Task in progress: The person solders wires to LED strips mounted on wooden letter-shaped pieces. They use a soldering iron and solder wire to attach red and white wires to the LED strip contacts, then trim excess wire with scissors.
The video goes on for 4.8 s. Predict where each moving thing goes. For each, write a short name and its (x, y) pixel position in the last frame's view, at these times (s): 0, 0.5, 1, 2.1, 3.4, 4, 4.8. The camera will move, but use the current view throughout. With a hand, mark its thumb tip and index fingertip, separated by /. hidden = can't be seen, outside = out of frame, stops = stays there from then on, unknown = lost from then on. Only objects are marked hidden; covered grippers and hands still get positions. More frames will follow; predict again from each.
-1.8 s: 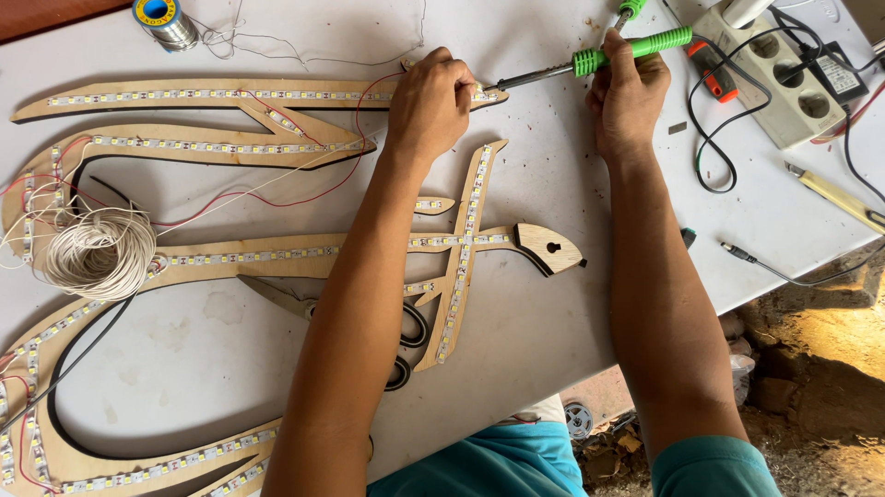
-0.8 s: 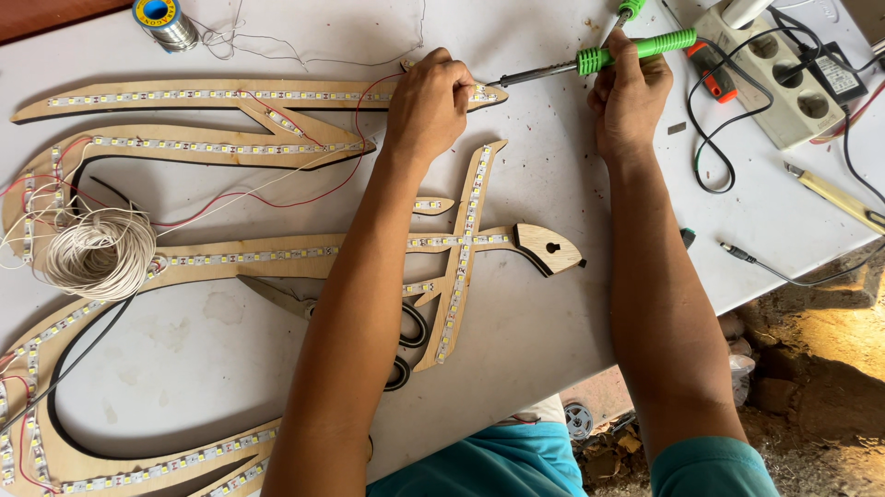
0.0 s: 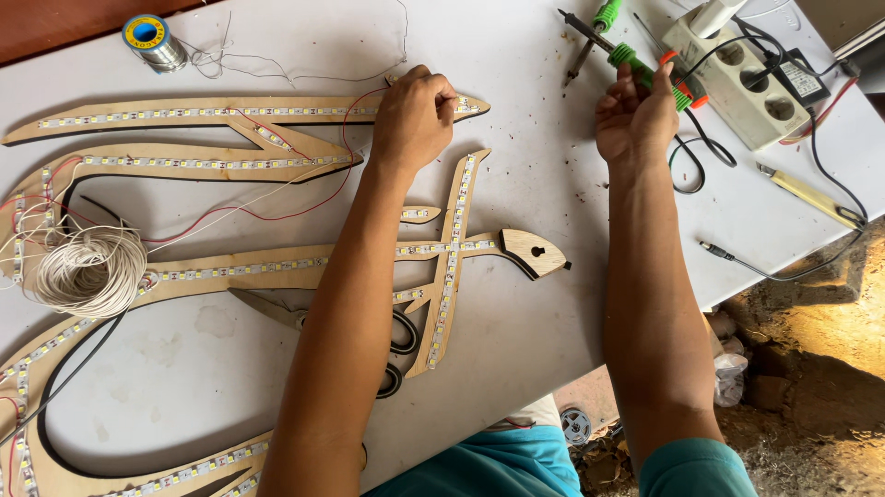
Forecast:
black-handled scissors: (299, 319) (299, 319) (299, 319) (320, 320) (538, 122) (530, 123) (530, 121)
white wire running from a coil: (260, 197) (261, 196) (258, 200) (173, 255) (273, 223) (267, 211) (261, 212)
left hand: (444, 102)/(449, 109) (441, 101)/(449, 109) (450, 99)/(452, 106) (358, 146)/(356, 143) (445, 101)/(441, 99) (455, 96)/(448, 92) (456, 95)/(448, 94)
right hand: (672, 59)/(637, 67) (655, 60)/(624, 73) (636, 55)/(620, 67) (339, 364)/(366, 327) (561, 158)/(578, 138) (559, 160)/(582, 140) (575, 145)/(587, 141)

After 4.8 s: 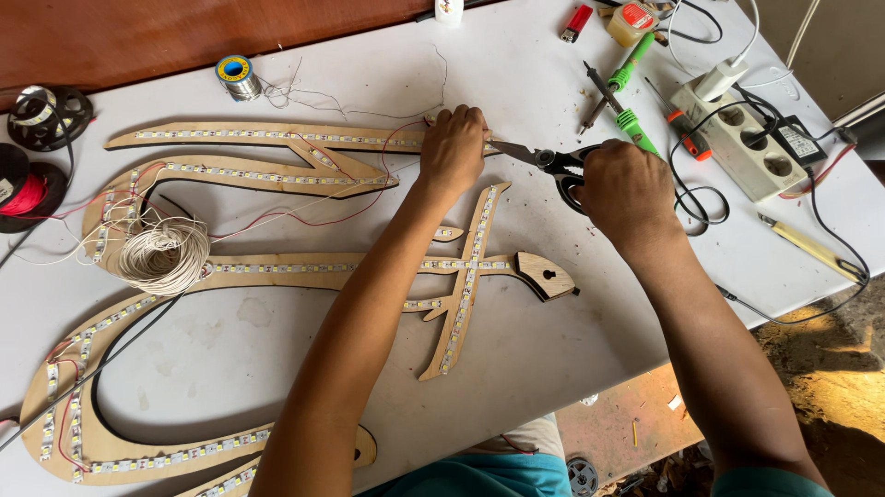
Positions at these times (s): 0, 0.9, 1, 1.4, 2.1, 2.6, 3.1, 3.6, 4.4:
green-handled soldering iron: (628, 121) (628, 121) (628, 121) (628, 121) (628, 121) (628, 121) (628, 121) (625, 120) (645, 94)
black-handled scissors: (549, 160) (550, 163) (550, 163) (559, 159) (470, 288) (458, 317) stops
white wire running from a coil: (315, 213) (315, 215) (314, 216) (313, 216) (302, 186) stops
thin red wire: (353, 214) (353, 214) (353, 214) (353, 214) (353, 214) (378, 222) (419, 71) (374, 190) (363, 184)
left hand: (485, 133)/(479, 132) (485, 133)/(478, 133) (484, 133)/(478, 133) (480, 131)/(476, 131) (429, 176)/(422, 179) (401, 149)/(392, 150) (438, 84)/(433, 86) (493, 119)/(495, 126) (480, 122)/(483, 128)
right hand: (588, 182)/(599, 179) (577, 191)/(597, 182) (577, 190)/(597, 181) (588, 189)/(607, 177) (517, 298)/(496, 268) (500, 318)/(483, 288) (593, 155)/(602, 161) (631, 145)/(645, 143) (660, 79)/(690, 93)

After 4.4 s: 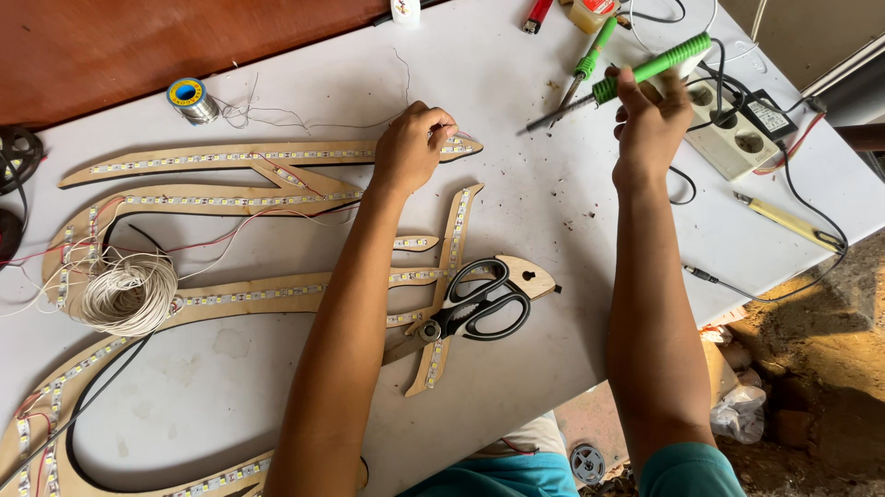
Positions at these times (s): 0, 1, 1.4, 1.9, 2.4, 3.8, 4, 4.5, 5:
green-handled soldering iron: (608, 88) (571, 124) (565, 127) (564, 127) (565, 127) (565, 127) (566, 127) (573, 122) (604, 105)
right hand: (622, 72)/(654, 84) (593, 101)/(597, 120) (585, 102)/(589, 120) (582, 103)/(587, 121) (582, 105)/(586, 122) (582, 104)/(587, 122) (583, 104)/(588, 122) (595, 102)/(598, 123) (630, 98)/(621, 117)

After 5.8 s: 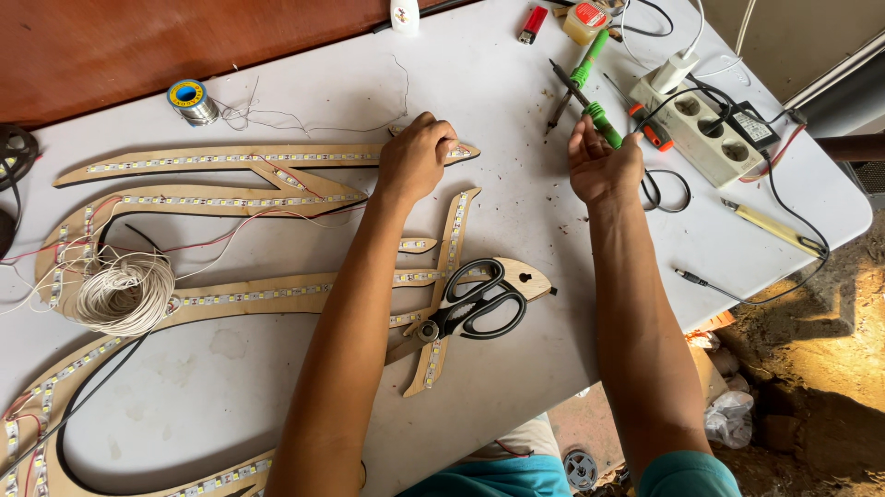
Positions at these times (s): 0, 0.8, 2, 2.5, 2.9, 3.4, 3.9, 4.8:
right hand: (640, 135)/(603, 131) (497, 135)/(495, 128) (468, 151)/(471, 148) (471, 158)/(474, 153) (469, 156)/(473, 153) (473, 157)/(468, 151) (476, 161)/(467, 154) (615, 144)/(617, 137)

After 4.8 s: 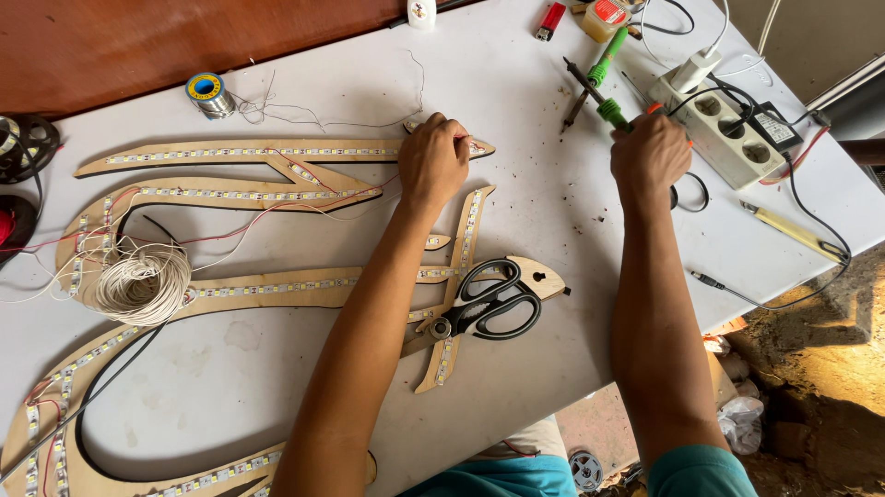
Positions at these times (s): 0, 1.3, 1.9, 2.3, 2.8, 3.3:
green-handled soldering iron: (610, 112) (615, 95) (567, 121) stops
right hand: (629, 144)/(632, 136) (653, 76)/(643, 92) (596, 97)/(590, 122) stops

